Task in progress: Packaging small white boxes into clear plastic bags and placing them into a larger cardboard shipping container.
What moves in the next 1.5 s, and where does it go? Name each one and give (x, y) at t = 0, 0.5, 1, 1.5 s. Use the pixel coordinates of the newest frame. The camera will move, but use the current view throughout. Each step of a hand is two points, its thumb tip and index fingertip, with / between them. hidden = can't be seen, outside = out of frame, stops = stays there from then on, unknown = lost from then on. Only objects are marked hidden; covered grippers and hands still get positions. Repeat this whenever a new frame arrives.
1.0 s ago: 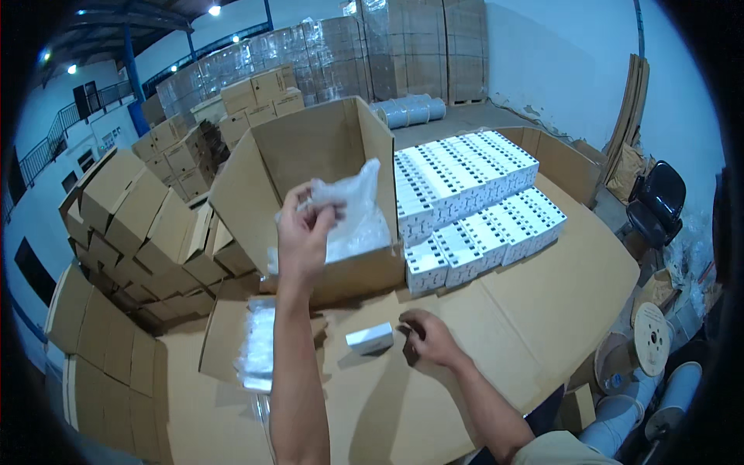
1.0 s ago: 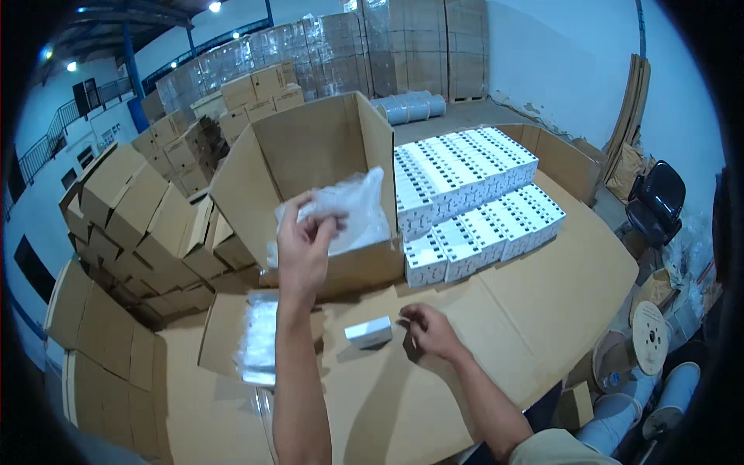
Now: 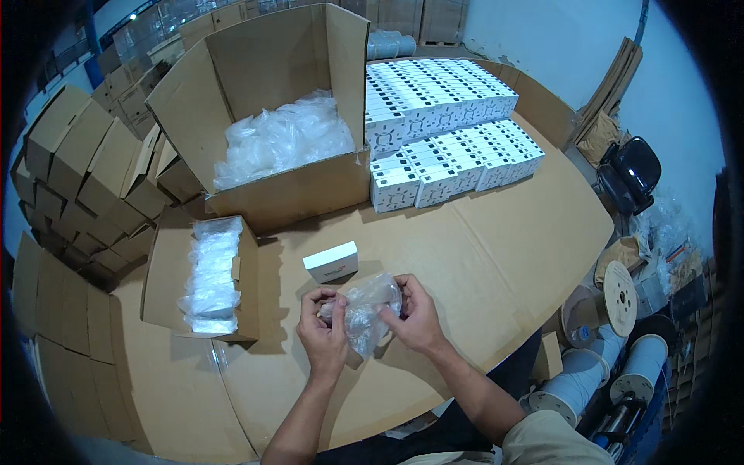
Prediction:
clear plastic bag: (365, 312) (375, 321) (358, 280) (345, 284)
left hand: (341, 298)/(331, 292) (344, 297)/(331, 290) (354, 304)/(346, 291) (324, 289)/(315, 288)
right hand: (386, 300)/(387, 288) (412, 279)/(414, 267) (384, 267)/(383, 274) (372, 280)/(377, 285)

